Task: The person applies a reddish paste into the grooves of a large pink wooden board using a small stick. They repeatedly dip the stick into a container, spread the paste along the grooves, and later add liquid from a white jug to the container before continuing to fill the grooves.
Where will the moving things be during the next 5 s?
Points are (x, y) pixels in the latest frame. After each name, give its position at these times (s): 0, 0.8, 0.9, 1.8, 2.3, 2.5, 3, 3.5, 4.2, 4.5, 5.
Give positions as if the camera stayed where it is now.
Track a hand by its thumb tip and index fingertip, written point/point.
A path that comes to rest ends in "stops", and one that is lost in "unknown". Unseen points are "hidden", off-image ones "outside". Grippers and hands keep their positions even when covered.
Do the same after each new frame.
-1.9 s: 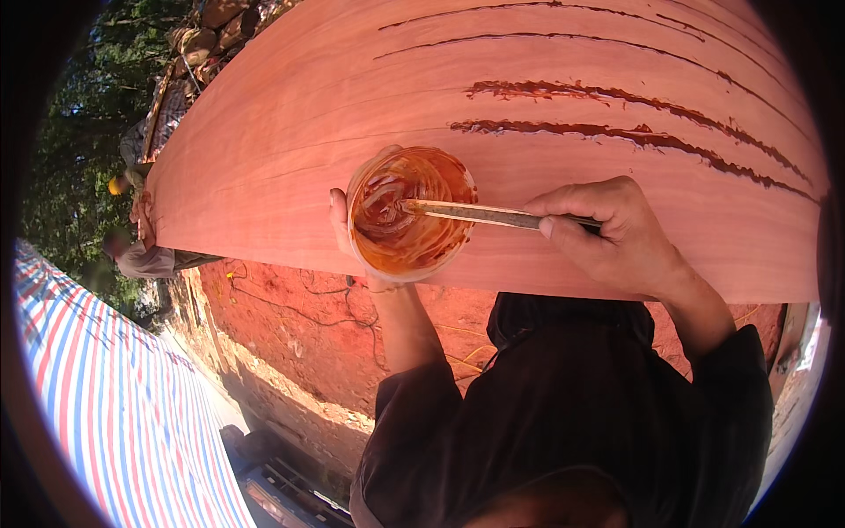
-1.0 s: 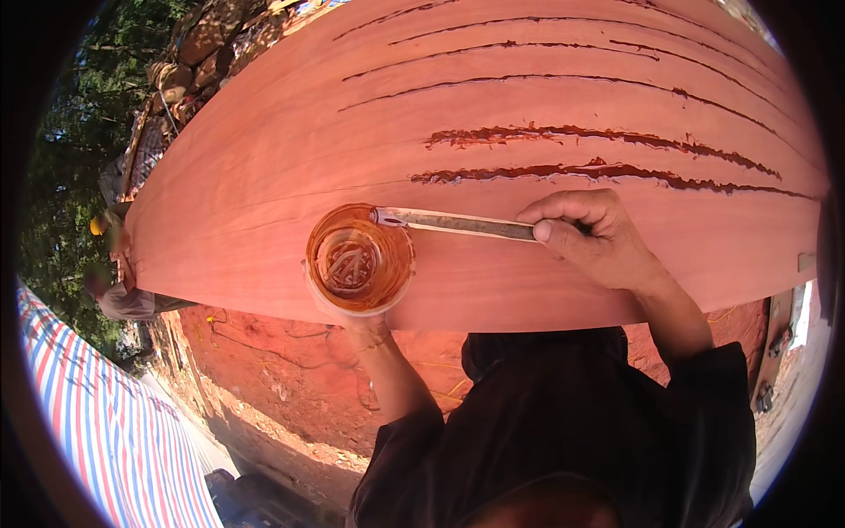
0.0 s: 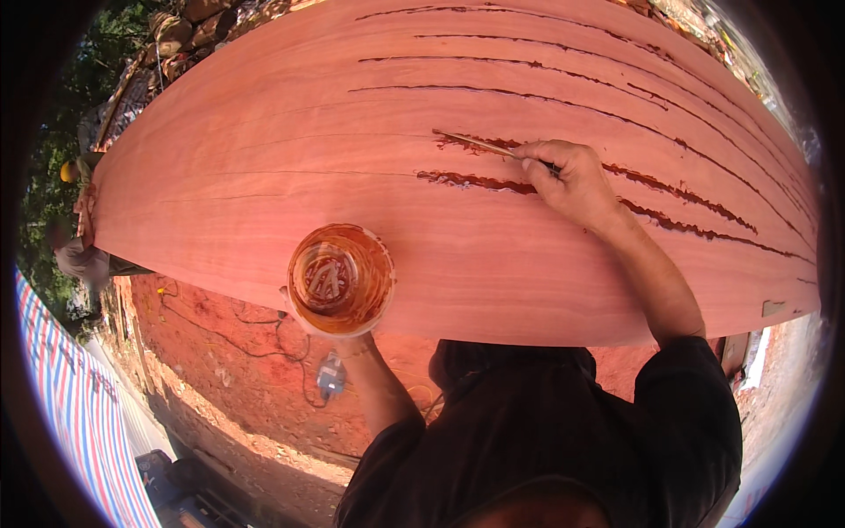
plastic cup of reddish paste: (339, 280) (341, 281) (342, 281) (339, 280) (335, 281) (337, 281) (337, 280) (339, 279) (361, 253) (354, 229) (348, 249)
flat bamboo stick: (494, 148) (497, 155) (501, 155) (527, 159) (510, 166) (527, 163) (521, 175) (501, 177) (415, 249) (427, 236) (402, 235)
left hand: (291, 284)/(303, 253) (283, 289)/(303, 252) (279, 292)/(304, 252) (289, 287)/(309, 249) (289, 281)/(309, 247) (287, 288)/(307, 250) (284, 284)/(300, 251) (291, 282)/(308, 248) (297, 248)/(334, 219) (306, 235)/(333, 208) (279, 276)/(277, 263)
right hand: (529, 160)/(518, 153) (540, 176)/(528, 161) (545, 176)/(532, 161) (571, 188)/(560, 175) (548, 197)/(538, 180) (569, 196)/(563, 178) (556, 196)/(549, 180) (549, 198)/(538, 189) (475, 253)/(456, 244) (483, 241)/(464, 230) (453, 233)/(433, 223)

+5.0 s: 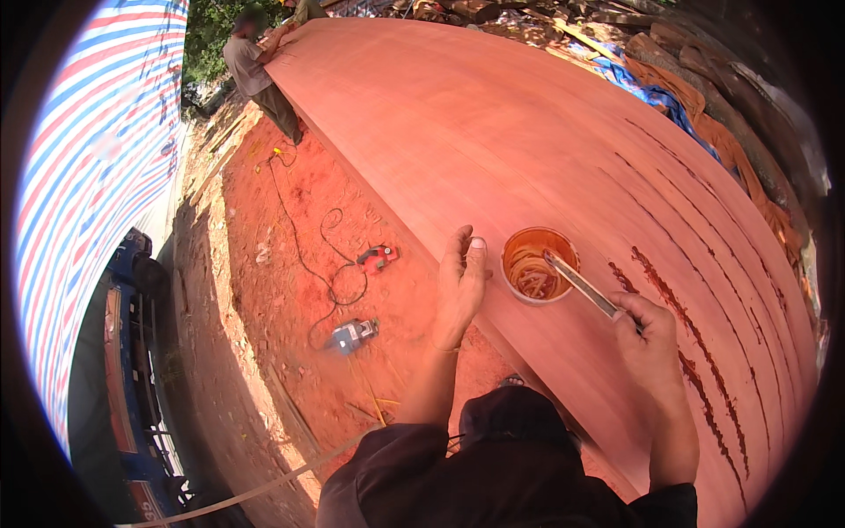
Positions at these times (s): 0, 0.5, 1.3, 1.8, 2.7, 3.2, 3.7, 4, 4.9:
flat bamboo stick: (589, 290) (590, 276) (610, 274) (640, 245) hidden hidden hidden (694, 214) (625, 302)
left hand: (476, 239)/(466, 228) (395, 523)/(489, 527) (411, 527)/(560, 471) (556, 497)/(659, 445) (279, 495)/(297, 434) (241, 514)/(232, 441) (257, 483)/(301, 448) (269, 472)/(366, 492) (543, 306)/(507, 246)
right hand: (621, 315)/(612, 300) (634, 303)/(626, 287) (656, 310)/(648, 291) (690, 279)/(685, 258) (710, 240)/(709, 221) unknown

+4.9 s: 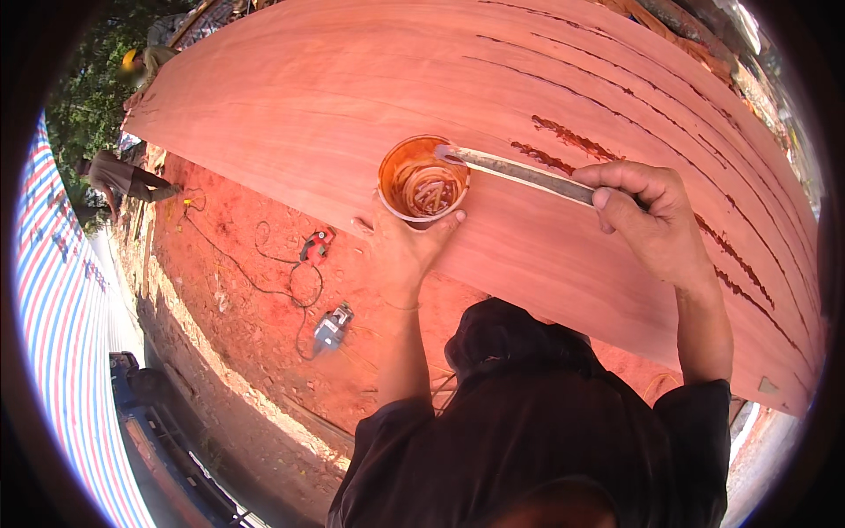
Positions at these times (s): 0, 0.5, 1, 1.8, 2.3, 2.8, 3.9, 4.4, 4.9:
plastic cup of reddish paste: (424, 181) (440, 175) (469, 185) (473, 189) (475, 186) stops
flat bamboo stick: (535, 177) (534, 167) (502, 159) (540, 163) (545, 204) (535, 162) (532, 169) (549, 179) (538, 185)
left hand: (460, 219)/(394, 178) (464, 208)/(396, 169) (469, 215)/(424, 163) (474, 216)/(432, 163) (474, 217)/(435, 166) (474, 216)/(436, 165) (472, 212)/(435, 166) (472, 212)/(435, 165) (479, 211)/(446, 163)
right hand: (597, 197)/(576, 181) (586, 178)/(562, 166) (560, 186)/(533, 168) (595, 199)/(576, 176) (597, 219)/(573, 203) (600, 192)/(568, 169) (594, 193)/(563, 172) (595, 190)/(573, 179) (576, 200)/(565, 197)

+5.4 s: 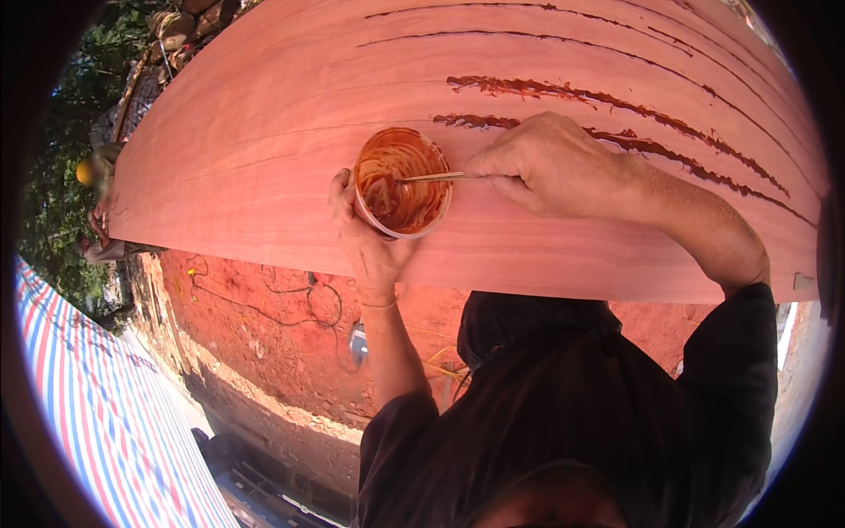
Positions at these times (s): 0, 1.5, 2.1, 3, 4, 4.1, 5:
plastic cup of reddish paste: (401, 183) (405, 190) (407, 190) (410, 192) (410, 193) (409, 194) (357, 197)
flat bamboo stick: (449, 176) (452, 148) (463, 172) (465, 169) (462, 213) (462, 214) (522, 80)
left hand: (429, 209)/(359, 172) (429, 215)/(358, 180) (430, 213)/(361, 175) (431, 214)/(372, 178) (438, 220)/(368, 185) (438, 220)/(367, 185) (404, 214)/(321, 198)
right hand: (499, 175)/(476, 177) (492, 142)/(464, 140) (502, 160)/(477, 162) (508, 159)/(486, 161) (507, 208)/(488, 210) (505, 208)/(485, 211) (570, 82)/(556, 88)

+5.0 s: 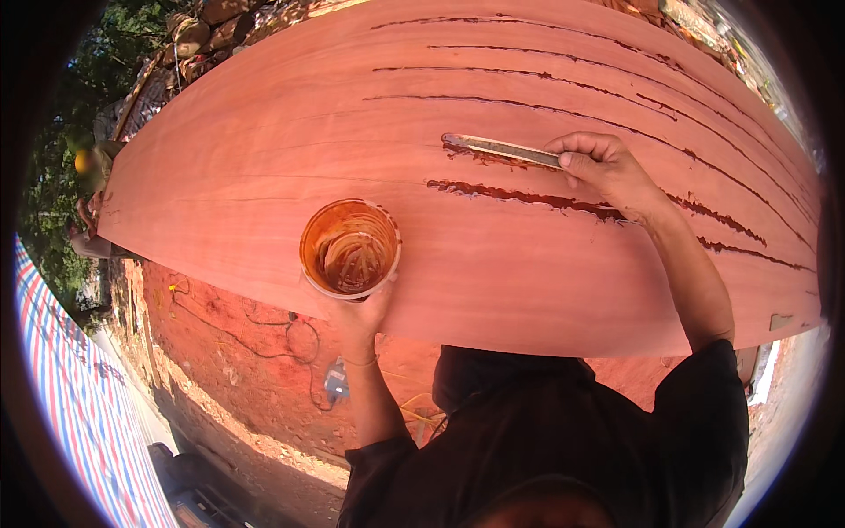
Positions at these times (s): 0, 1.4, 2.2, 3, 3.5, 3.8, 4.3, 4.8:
flat bamboo stick: (512, 152) (491, 147) (492, 153) (491, 152) (478, 170) (481, 175) (480, 163) (487, 160)
right hand: (556, 156)/(543, 160) (531, 151)/(521, 150) (539, 168)/(526, 162) (534, 163)/(522, 156) (519, 209)/(512, 192) (523, 215)/(516, 198) (524, 194)/(512, 181) (535, 192)/(519, 178)

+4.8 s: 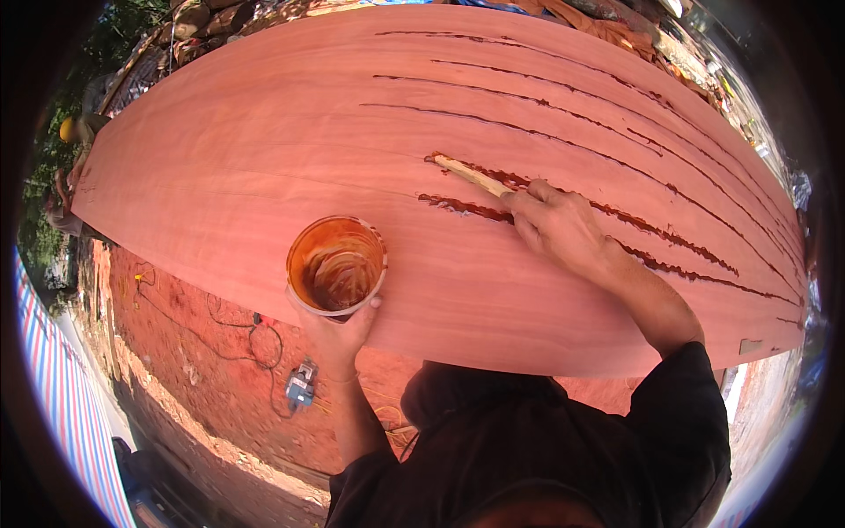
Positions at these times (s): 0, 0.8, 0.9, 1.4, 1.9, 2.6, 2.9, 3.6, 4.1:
plastic cup of reddish paste: (337, 267) (335, 266) (336, 266) (347, 267) (368, 275) (361, 276) (356, 274) (366, 280) (363, 279)
flat bamboo stick: (481, 180) (492, 174) (495, 173) (484, 232) (427, 252) (402, 265) (413, 281) (419, 291) (398, 284)
left hand: (379, 297)/(305, 259) (376, 297)/(303, 259) (376, 296)/(302, 260) (380, 291)/(300, 260) (394, 303)/(320, 262) (404, 286)/(362, 235) (393, 287)/(341, 244) (390, 303)/(327, 269) (390, 302)/(318, 266)
right hand: (524, 215)/(510, 199) (538, 206)/(527, 193) (544, 206)/(533, 195) (547, 252)/(528, 247) (491, 254)/(466, 243) (443, 279)/(439, 280) (455, 284)/(448, 285) (464, 287)/(442, 290) (450, 286)/(431, 288)

